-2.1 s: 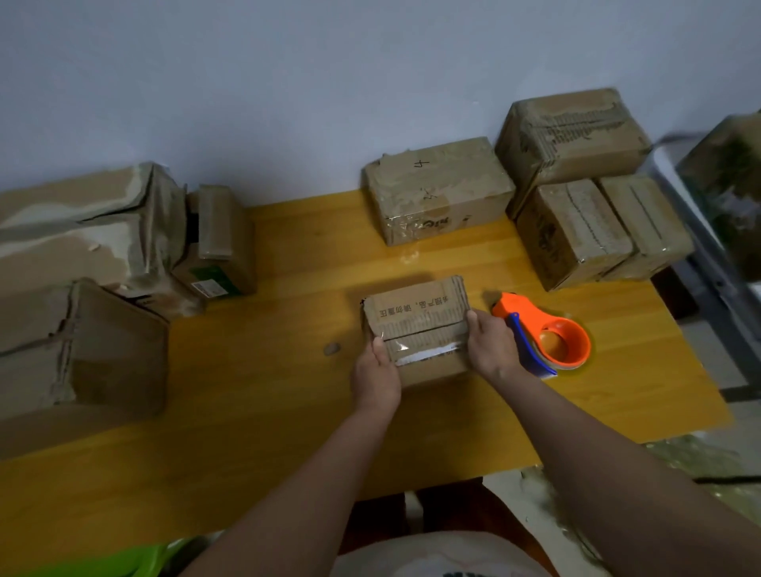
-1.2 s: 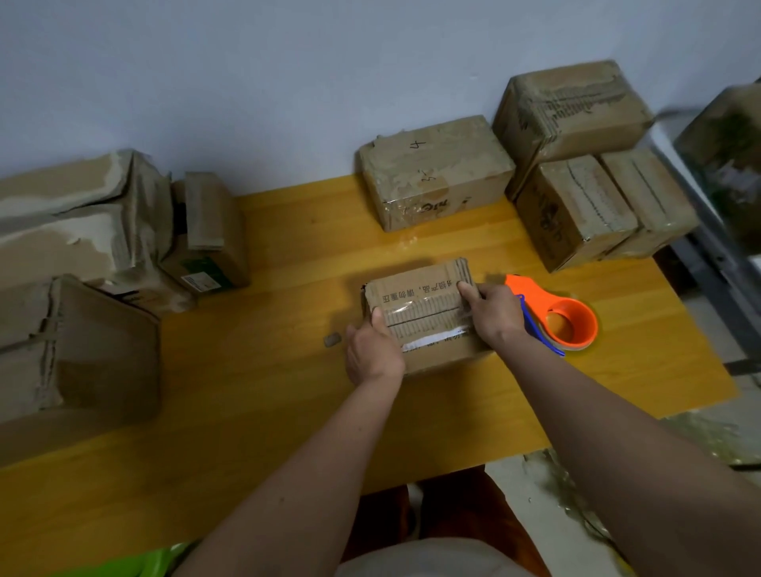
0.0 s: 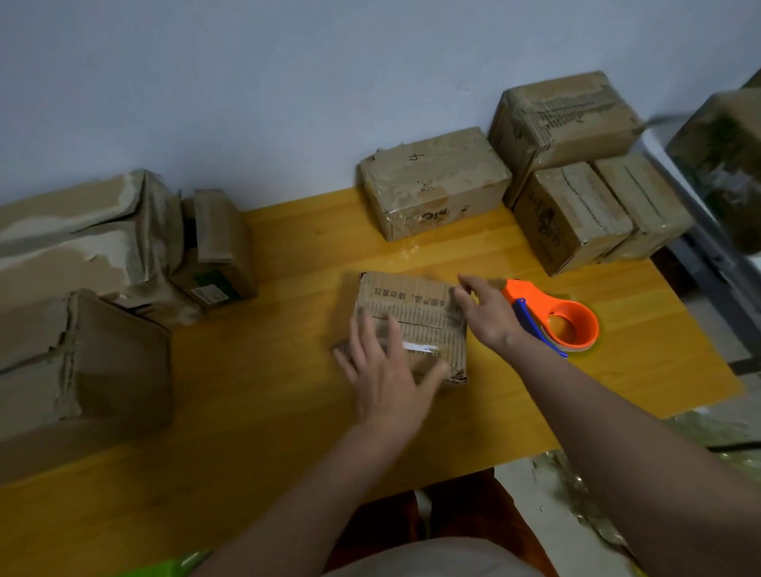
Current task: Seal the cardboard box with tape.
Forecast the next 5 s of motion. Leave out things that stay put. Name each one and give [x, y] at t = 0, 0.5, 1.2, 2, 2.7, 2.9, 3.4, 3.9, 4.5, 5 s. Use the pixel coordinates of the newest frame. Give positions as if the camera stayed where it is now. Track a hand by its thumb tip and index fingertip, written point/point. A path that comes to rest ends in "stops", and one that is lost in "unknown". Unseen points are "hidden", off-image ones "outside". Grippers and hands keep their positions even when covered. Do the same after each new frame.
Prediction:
orange and blue tape dispenser: [551, 318] [551, 318] [550, 311] [550, 282] [554, 250] [559, 246] [493, 231] [473, 238] [472, 239] [527, 227]
left hand: [445, 356]/[386, 307] [383, 374]/[433, 328] [474, 361]/[457, 304] [468, 249]/[493, 248] [420, 249]/[420, 249] [381, 250]/[382, 253] [348, 254]/[350, 257] [348, 264]/[355, 266] [418, 282]/[377, 252] [427, 286]/[378, 254]
right hand: [456, 287]/[460, 275] [445, 340]/[471, 346] [526, 337]/[553, 330] [564, 297]/[543, 295] [539, 253]/[524, 258] [537, 254]/[529, 259] [458, 240]/[478, 240] [442, 251]/[468, 238] [442, 250]/[464, 243] [501, 242]/[521, 240]

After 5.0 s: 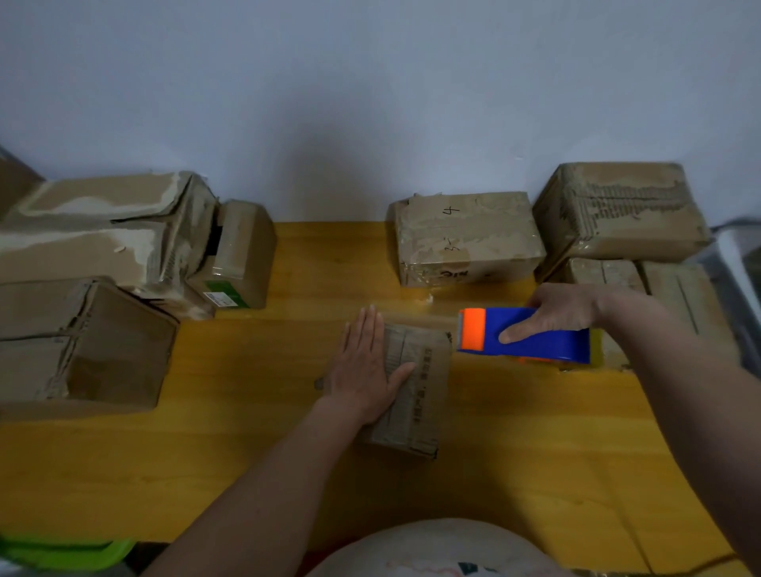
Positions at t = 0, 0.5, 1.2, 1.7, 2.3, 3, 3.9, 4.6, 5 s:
orange and blue tape dispenser: [527, 334] [526, 345] [554, 354] [528, 361] [518, 378] [517, 385] stops
left hand: [412, 360]/[376, 309] [466, 367]/[405, 303] [458, 360]/[426, 306] [459, 355]/[421, 306] [417, 348]/[364, 317] [358, 326]/[354, 319] [356, 323]/[362, 300] [347, 323]/[345, 318] [367, 326]/[379, 325]
right hand: [496, 342]/[522, 341] [495, 347]/[518, 342] [532, 355]/[549, 361] [516, 355]/[536, 361] [501, 388]/[526, 383] [427, 348]/[442, 321] [382, 329]/[373, 304] [406, 312]/[404, 315] [410, 329]/[408, 332]

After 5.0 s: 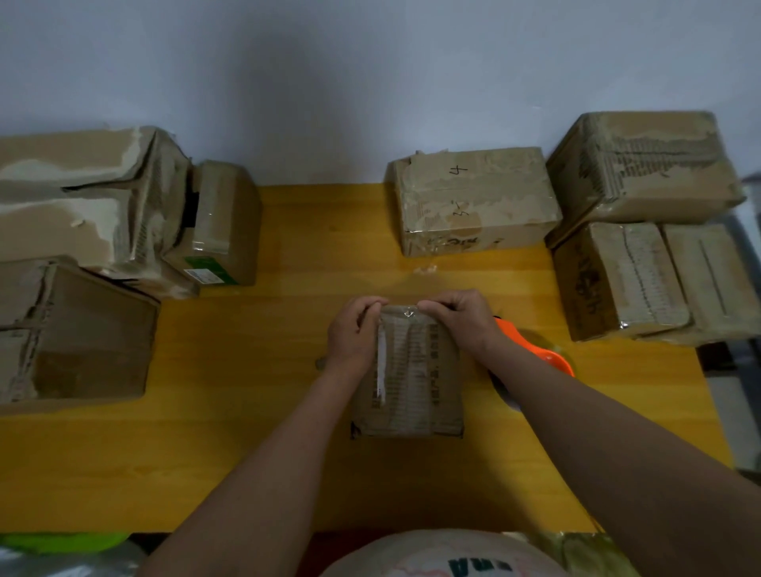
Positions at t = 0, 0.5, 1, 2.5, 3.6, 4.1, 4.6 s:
cardboard box with white strip and printed text: [408, 369] [408, 369] [408, 372] [415, 381] [424, 379] [425, 381] [434, 364]
left hand: [373, 304]/[386, 302] [365, 297]/[383, 307] [389, 303]/[395, 307] [432, 312]/[424, 317] [434, 307]/[427, 313] [415, 374]/[418, 339] [436, 413]/[430, 415]
right hand: [421, 305]/[417, 308] [433, 290]/[419, 305] [427, 305]/[417, 305] [382, 400]/[403, 345] [440, 445]/[430, 427] [435, 436]/[428, 429] [508, 396]/[531, 379]

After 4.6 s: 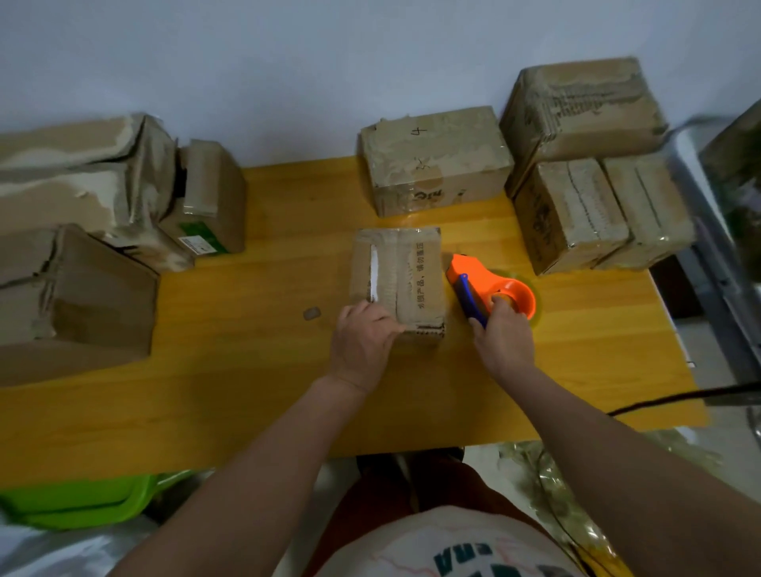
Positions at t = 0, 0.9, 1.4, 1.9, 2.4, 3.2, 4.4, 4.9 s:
cardboard box with white strip and printed text: [400, 281] [385, 270] [385, 270] [385, 270] [385, 270] [385, 270] [392, 267] [393, 269]
orange and blue tape dispenser: [490, 292] [458, 285] [434, 327] [439, 350] [422, 320] [417, 313] [491, 311] [535, 308]
left hand: [406, 324]/[401, 330] [374, 207]/[423, 242] [367, 277]/[373, 280] [327, 315]/[329, 313] [318, 305]/[325, 302] [325, 340]/[343, 287] [365, 343]/[395, 291] [406, 355]/[416, 292]
right hand: [475, 317]/[495, 303] [495, 323]/[483, 317] [434, 350]/[444, 341] [423, 358]/[434, 357] [383, 318]/[409, 312] [372, 308]/[407, 297] [469, 314]/[496, 314] [518, 308]/[540, 301]

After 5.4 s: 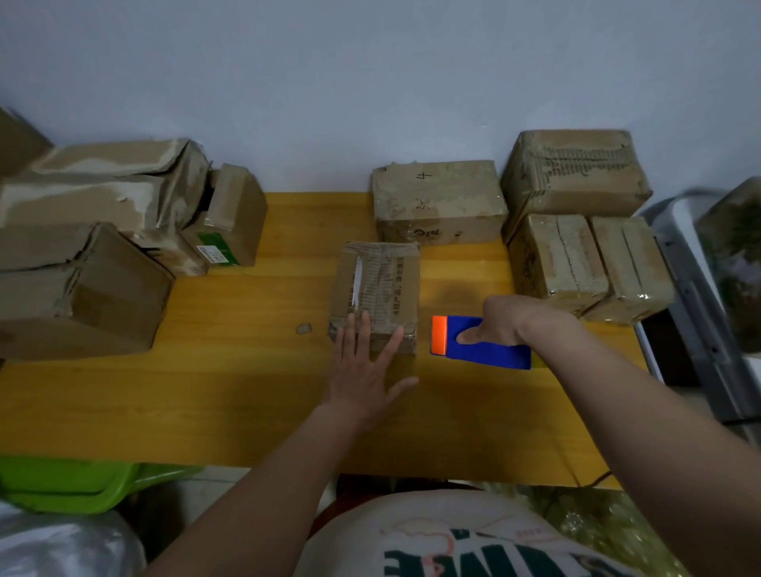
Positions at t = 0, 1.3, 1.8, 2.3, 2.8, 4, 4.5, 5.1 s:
orange and blue tape dispenser: [483, 341] [490, 366] stops
left hand: [417, 372]/[398, 319] [383, 344]/[371, 300] [366, 350]/[359, 304] [345, 344]/[359, 299] [302, 331]/[338, 293] [338, 338]/[343, 302] [372, 338]/[360, 280] [379, 337]/[348, 263]
right hand: [455, 336]/[494, 331] [459, 342]/[482, 341] [404, 318]/[420, 304] [382, 342]/[378, 300] [345, 339]/[377, 290] [393, 336]/[398, 290] [436, 291]/[424, 286] [397, 288]/[399, 285]

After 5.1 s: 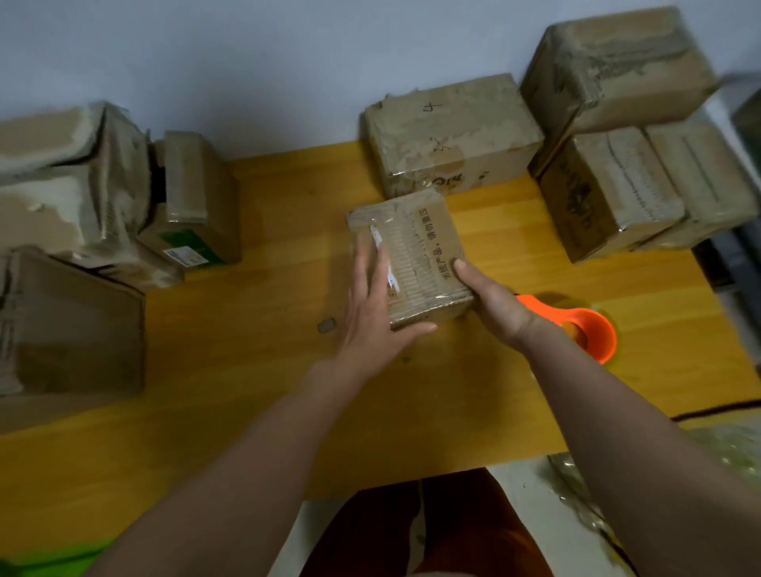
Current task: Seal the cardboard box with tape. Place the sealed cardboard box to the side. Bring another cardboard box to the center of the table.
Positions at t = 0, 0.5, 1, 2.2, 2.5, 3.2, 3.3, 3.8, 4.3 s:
cardboard box with white strip and printed text: [409, 257] [395, 264] [383, 192] [326, 164] [319, 144] [320, 151] stops
small cardboard box with green label: [194, 201] [194, 201] [194, 201] [194, 201] [194, 201] [192, 200] [207, 208] [314, 276] [373, 304]
left hand: [438, 324]/[382, 240] [358, 297]/[353, 281] [356, 235]/[353, 239] [311, 214]/[313, 204] [293, 180]/[296, 166] [166, 225]/[151, 204] [179, 235]/[175, 217] [317, 331]/[313, 286] [383, 347]/[335, 263]
right hand: [448, 259]/[437, 252] [438, 285]/[440, 264] [443, 206]/[438, 187] [374, 203]/[355, 183] [350, 169]/[327, 141] [206, 225]/[210, 201] [228, 224]/[229, 203] [345, 270]/[326, 240] [417, 275]/[399, 267]

